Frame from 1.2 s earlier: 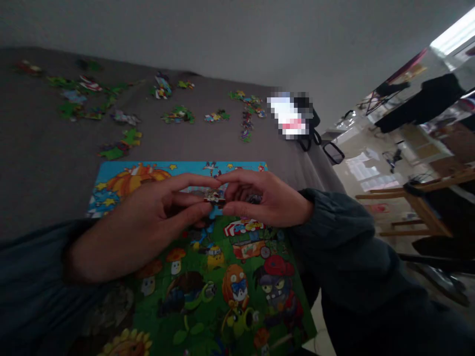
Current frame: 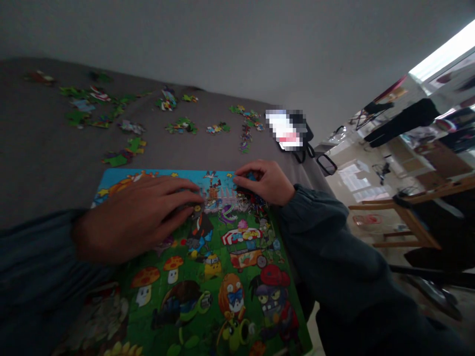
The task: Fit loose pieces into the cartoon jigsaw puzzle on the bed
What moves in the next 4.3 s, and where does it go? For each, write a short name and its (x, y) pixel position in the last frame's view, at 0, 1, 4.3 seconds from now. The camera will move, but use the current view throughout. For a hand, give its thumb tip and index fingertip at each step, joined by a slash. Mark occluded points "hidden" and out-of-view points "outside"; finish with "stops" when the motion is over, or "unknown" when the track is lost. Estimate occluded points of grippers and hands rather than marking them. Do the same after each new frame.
dark purple and red puzzle piece: (246, 137) (246, 133) (262, 196)
right hand: (232, 181)/(234, 178) (241, 141)/(244, 133) (257, 205)/(263, 199)

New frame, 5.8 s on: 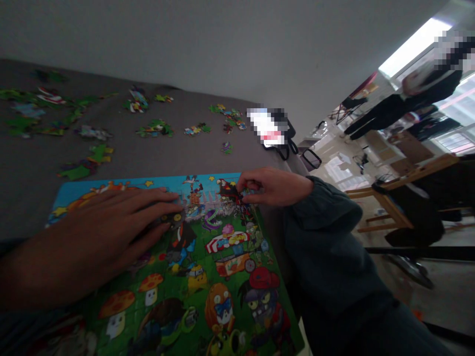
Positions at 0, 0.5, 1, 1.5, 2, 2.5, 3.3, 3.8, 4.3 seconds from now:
small purple, grey and green puzzle piece: (228, 148) (228, 148) (228, 148) (228, 148) (228, 148) (224, 147) (211, 224) stops
right hand: (243, 201)/(240, 194) (246, 210)/(245, 203) (247, 207)/(249, 201) (226, 237)/(222, 218) (228, 232)/(219, 216) (221, 157)/(225, 144) (218, 237)/(209, 226) (217, 227)/(206, 226) (208, 234)/(213, 228)

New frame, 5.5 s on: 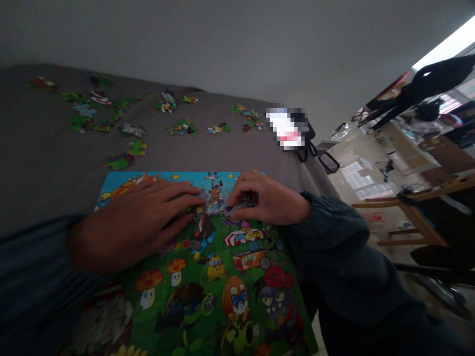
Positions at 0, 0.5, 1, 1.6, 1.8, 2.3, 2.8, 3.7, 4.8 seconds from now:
blue, white and orange puzzle piece: (215, 130) (215, 130) (215, 130) (210, 134) (221, 155) (260, 233) (255, 236) (245, 240) (247, 238)
right hand: (229, 219)/(231, 209) (227, 220)/(231, 207) (227, 206)/(230, 197) (208, 140)/(208, 132) (218, 163)/(221, 154) (257, 244)/(252, 226) (257, 245)/(249, 227) (241, 254)/(236, 232) (253, 257)/(245, 243)

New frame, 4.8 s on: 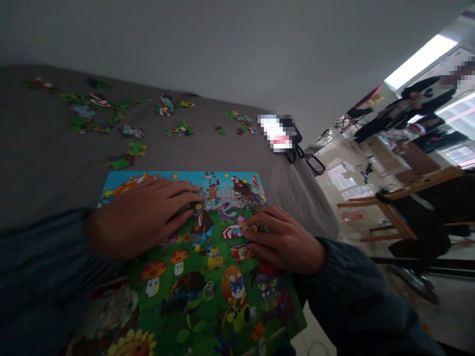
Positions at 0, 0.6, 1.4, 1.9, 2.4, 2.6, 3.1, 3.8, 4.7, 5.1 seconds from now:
blue, white and orange puzzle piece: (243, 229) (260, 126) (251, 150) (257, 174) (223, 238) (221, 252) (237, 281) (238, 288) (236, 291) (236, 285)
right hand: (249, 247)/(242, 236) (258, 135)/(257, 118) (249, 156)/(245, 145) (256, 183)/(240, 168) (224, 242)/(209, 244) (225, 248)/(215, 258) (241, 288)/(241, 277) (231, 302)/(234, 272) (244, 304)/(220, 291) (240, 301)/(221, 276)

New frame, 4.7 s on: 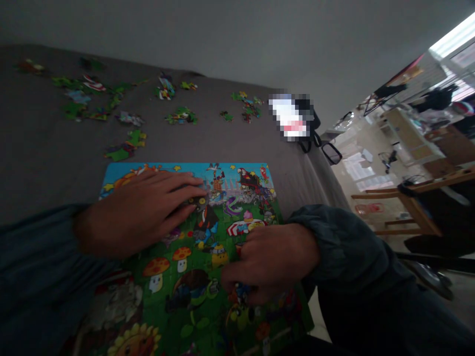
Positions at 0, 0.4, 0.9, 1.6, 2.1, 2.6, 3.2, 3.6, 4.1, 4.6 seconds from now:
green puzzle piece with dark purple end: (119, 152) (119, 152) (119, 152) (119, 152) (119, 152) (108, 142) hidden hidden hidden hidden
yellow and green puzzle piece: (136, 138) (136, 138) (136, 138) (136, 138) (136, 138) (132, 139) (222, 247) (215, 258) (216, 255) (215, 252)
left hand: (193, 205)/(209, 197) (193, 205)/(209, 197) (195, 205)/(208, 198) (193, 205)/(205, 198) (182, 192)/(195, 184) (138, 147)/(124, 139) (204, 207)/(199, 205) (197, 201)/(198, 204) stops
right hand: (248, 303)/(224, 287) (245, 301)/(226, 273) (240, 295)/(233, 267) (233, 302)/(232, 264) (228, 311)/(231, 261) (221, 216)/(238, 216) (221, 254)/(220, 243) (218, 270)/(207, 264) (215, 270)/(206, 260) (215, 262)/(206, 248)

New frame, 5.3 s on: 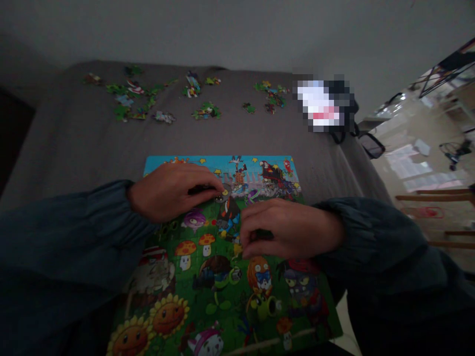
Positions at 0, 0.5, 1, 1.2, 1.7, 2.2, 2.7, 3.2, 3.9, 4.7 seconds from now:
green puzzle piece with dark purple end: hidden hidden hidden hidden (232, 189) (238, 198) (290, 227) (299, 313) (299, 308) (297, 304)
left hand: (219, 193)/(221, 195) (220, 192)/(221, 194) (219, 193)/(221, 195) (220, 193)/(222, 195) (220, 176)/(238, 161) (221, 183)/(241, 164) (215, 190)/(230, 186) (219, 193)/(228, 185) (220, 194)/(229, 191) (220, 195)/(230, 194)
right hand: (243, 259)/(245, 253) (239, 265)/(245, 262) (238, 261)/(244, 255) (237, 259)/(244, 254) (238, 197)/(231, 165) (245, 202)/(243, 198) (293, 232)/(285, 225) (310, 324)/(302, 313) (310, 338)/(304, 312) (317, 333)/(304, 311)

